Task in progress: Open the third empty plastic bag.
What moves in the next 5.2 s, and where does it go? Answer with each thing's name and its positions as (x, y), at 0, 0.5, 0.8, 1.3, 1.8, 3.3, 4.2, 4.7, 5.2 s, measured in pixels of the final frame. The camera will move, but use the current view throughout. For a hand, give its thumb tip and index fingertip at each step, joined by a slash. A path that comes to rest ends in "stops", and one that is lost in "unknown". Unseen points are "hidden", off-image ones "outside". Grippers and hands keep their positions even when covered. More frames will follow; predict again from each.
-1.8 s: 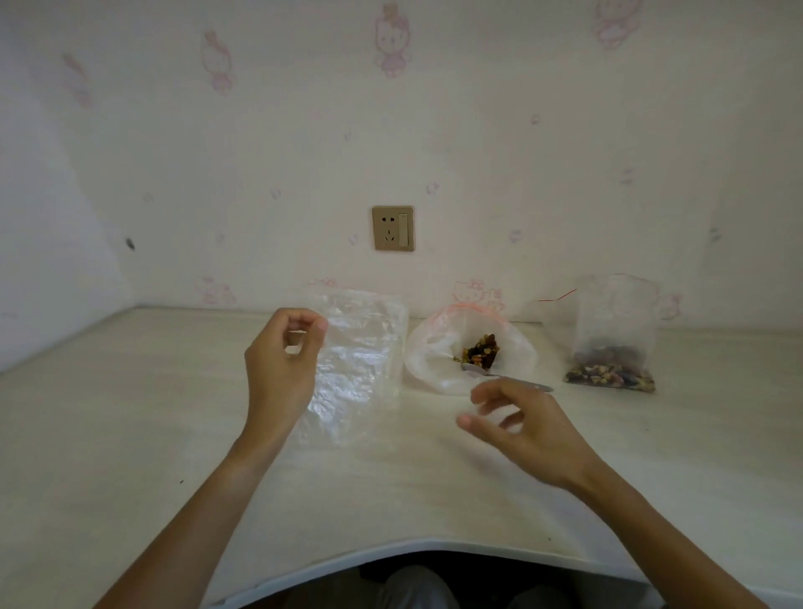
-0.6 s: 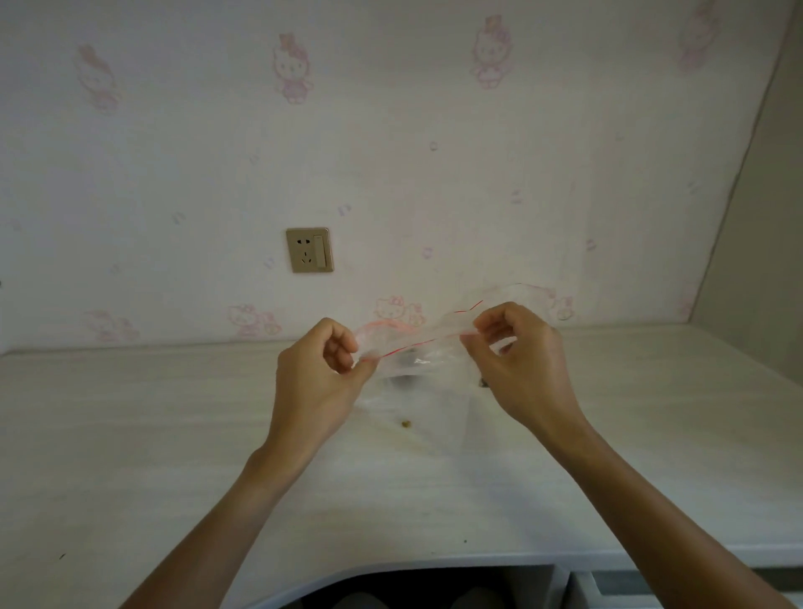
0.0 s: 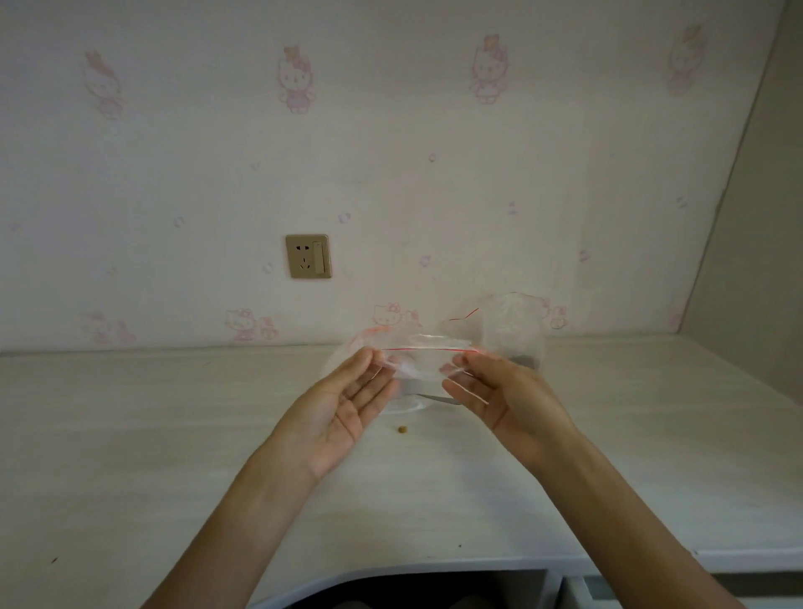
small clear zip bag: (423, 370) (424, 378) (417, 383) (422, 382) (413, 389) (414, 403) (404, 409) (407, 423) (399, 468)
left hand: (373, 356)/(383, 354) (372, 363)/(358, 383) (410, 396)/(390, 385) (374, 372)/(368, 377) (382, 377)/(386, 383) (372, 388)/(379, 394) (360, 403)/(367, 389) (406, 427)/(391, 405) (411, 495)/(382, 453)
right hand: (463, 358)/(453, 360) (460, 360)/(457, 366) (430, 392)/(441, 388) (456, 375)/(465, 375) (445, 382)/(431, 379) (447, 391)/(436, 391) (441, 389)/(443, 388) (432, 404)/(404, 411) (409, 480)/(410, 447)

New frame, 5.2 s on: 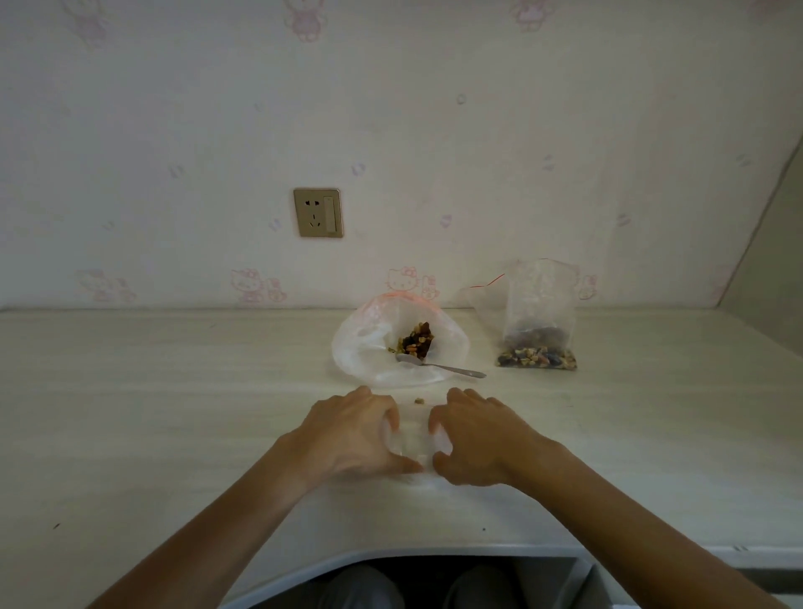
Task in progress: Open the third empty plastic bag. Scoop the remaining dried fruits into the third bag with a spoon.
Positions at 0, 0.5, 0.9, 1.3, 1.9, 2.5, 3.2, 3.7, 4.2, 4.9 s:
small clear zip bag: (415, 442) (414, 437) (415, 432) (415, 432) (415, 432) (415, 432) (415, 432) (415, 432) (415, 432) (421, 426)
pink-rimmed plastic bag of dried fruit: (400, 339) (400, 339) (400, 339) (407, 334) stops
metal spoon: (439, 367) (439, 367) (439, 367) (437, 357) (447, 335) (440, 334) (447, 340) (448, 337) (461, 347) (461, 401)
left hand: (429, 473)/(398, 427) (413, 423)/(397, 404) (366, 329)/(326, 327) (403, 327)/(373, 323) (383, 317)/(377, 337) (396, 321)/(395, 323) (394, 313)/(394, 315) (398, 322)/(380, 302) (395, 384)/(384, 381) (395, 394)/(390, 409)
right hand: (427, 457)/(428, 421) (428, 430)/(425, 420) (473, 363)/(488, 356) (451, 357)/(459, 353) (469, 313)/(463, 324) (459, 318)/(452, 328) (474, 336)/(463, 337) (481, 331)/(468, 334) (510, 333)/(490, 339) (490, 391)/(469, 392)

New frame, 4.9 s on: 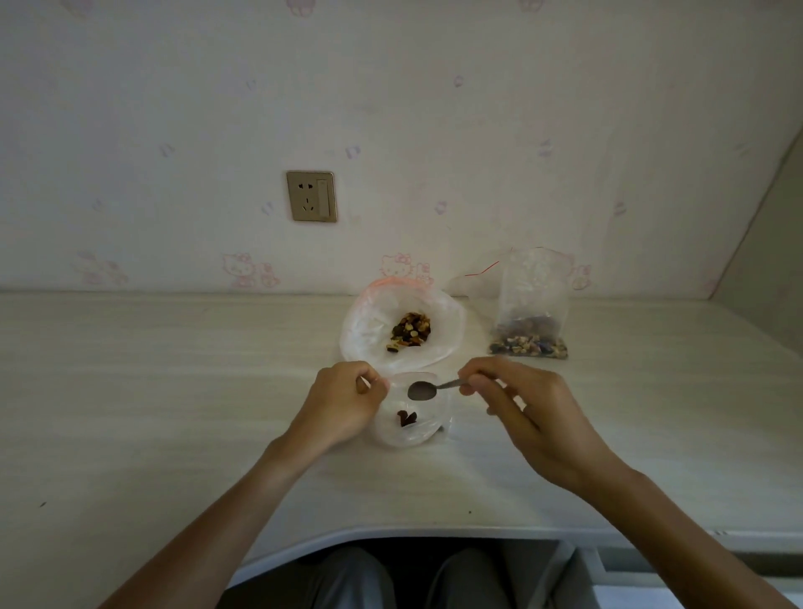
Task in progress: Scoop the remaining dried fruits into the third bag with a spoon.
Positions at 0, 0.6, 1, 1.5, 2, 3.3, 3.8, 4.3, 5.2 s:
metal spoon: (449, 384) (438, 332) (441, 331) (439, 330) (438, 327) (466, 395) (454, 343) (434, 332) (445, 322)
left hand: (386, 379)/(380, 394) (381, 325)/(351, 336) (387, 322)/(386, 333) (381, 312)/(376, 329) (373, 321)/(379, 323) (386, 381)/(385, 400) (368, 347)/(351, 368) (412, 304)/(395, 280) (402, 295)/(411, 280)
right hand: (479, 376)/(459, 376) (469, 315)/(455, 322) (462, 319)/(445, 329) (454, 320)/(444, 326) (463, 321)/(449, 325) (486, 400)/(473, 391) (501, 328)/(484, 337) (453, 318)/(444, 328) (463, 316)/(454, 319)

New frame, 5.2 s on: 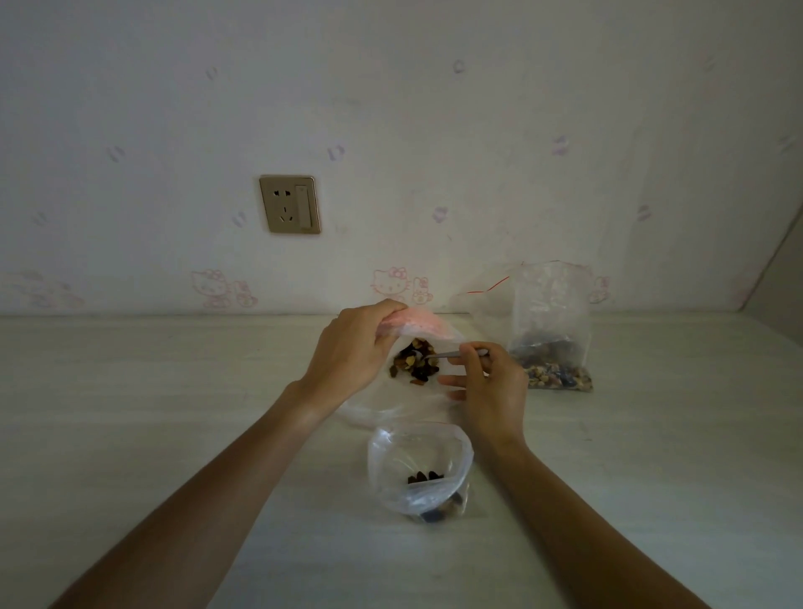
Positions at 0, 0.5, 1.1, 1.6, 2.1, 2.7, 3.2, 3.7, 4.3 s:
metal spoon: (449, 354) (443, 356) (462, 356) (488, 454) (481, 398) (445, 375) (437, 368) stops
left hand: (397, 323)/(407, 303) (388, 316)/(400, 295) (384, 335)/(375, 298) (390, 436)/(387, 449) (368, 395)/(341, 416) (392, 368)/(369, 367) (395, 356)/(382, 362) (374, 353)/(369, 345) (379, 345)/(377, 359)
right hand: (470, 345)/(459, 348) (468, 347)/(453, 352) (512, 343)/(495, 349) (529, 439)/(511, 431) (543, 376)/(522, 383) (469, 358)/(462, 369) (451, 354)/(449, 361) (460, 352)/(458, 364) (462, 350)/(460, 357)

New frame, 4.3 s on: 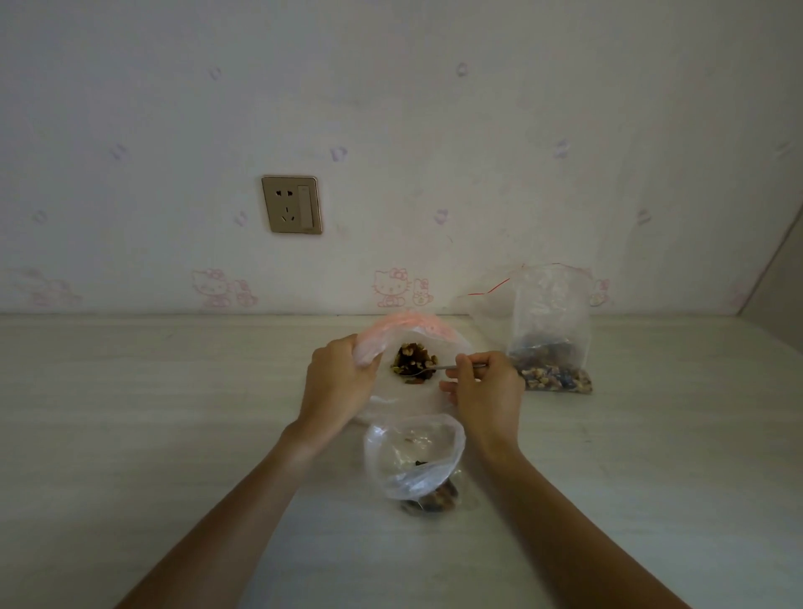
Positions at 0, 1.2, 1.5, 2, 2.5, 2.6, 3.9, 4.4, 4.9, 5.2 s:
metal spoon: (443, 367) (470, 371) (487, 436) (485, 427) (453, 364) (448, 375) (445, 365) (462, 363) (479, 441) (481, 454)
left hand: (380, 346)/(378, 359) (358, 376)/(342, 371) (389, 428)/(385, 452) (374, 421)/(365, 447) (355, 359)/(303, 356) (365, 351)/(328, 353) (349, 356)/(355, 344) (354, 376)/(308, 364) (374, 424)/(378, 439) (359, 427)/(363, 443)
right hand: (463, 352)/(461, 359) (512, 355)/(502, 360) (525, 407)/(519, 415) (529, 415)/(520, 413) (484, 345)/(480, 358) (464, 355)/(463, 369) (466, 356)/(464, 361) (487, 351)/(486, 354) (503, 420)/(504, 426) (511, 451)/(509, 444)

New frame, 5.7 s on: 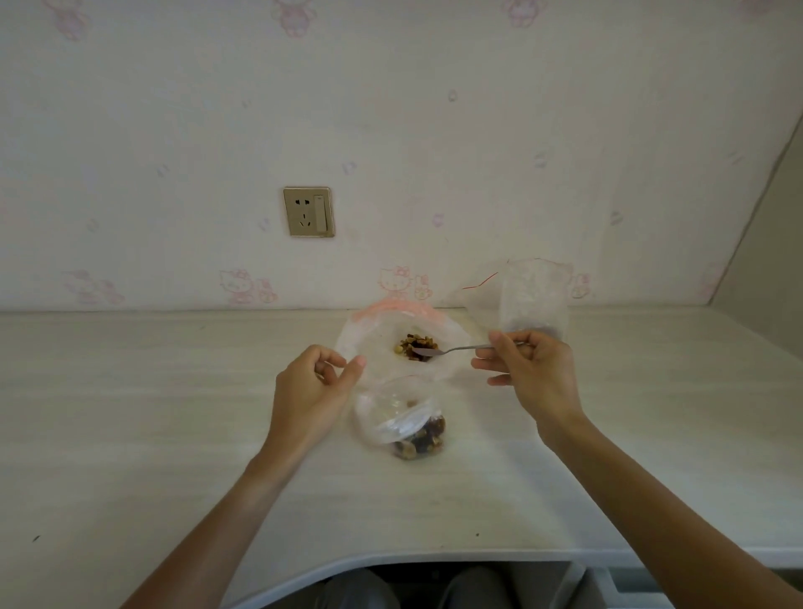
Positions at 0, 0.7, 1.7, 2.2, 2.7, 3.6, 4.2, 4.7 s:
metal spoon: (463, 348) (447, 351) (445, 339) (452, 345) (453, 342) (462, 396) (463, 374) (436, 348)
left hand: (360, 358)/(345, 369) (422, 317)/(420, 308) (408, 317)/(399, 321) (409, 307)/(401, 312) (416, 318)/(406, 295) (385, 385)/(378, 409) (380, 362)/(361, 399) (396, 339)/(374, 340)
right hand: (495, 331)/(493, 342) (466, 335)/(468, 346) (458, 330)/(458, 336) (465, 335)/(462, 343) (476, 332)/(473, 338) (485, 384)/(485, 388) (496, 358)/(493, 362) (458, 327)/(453, 339)

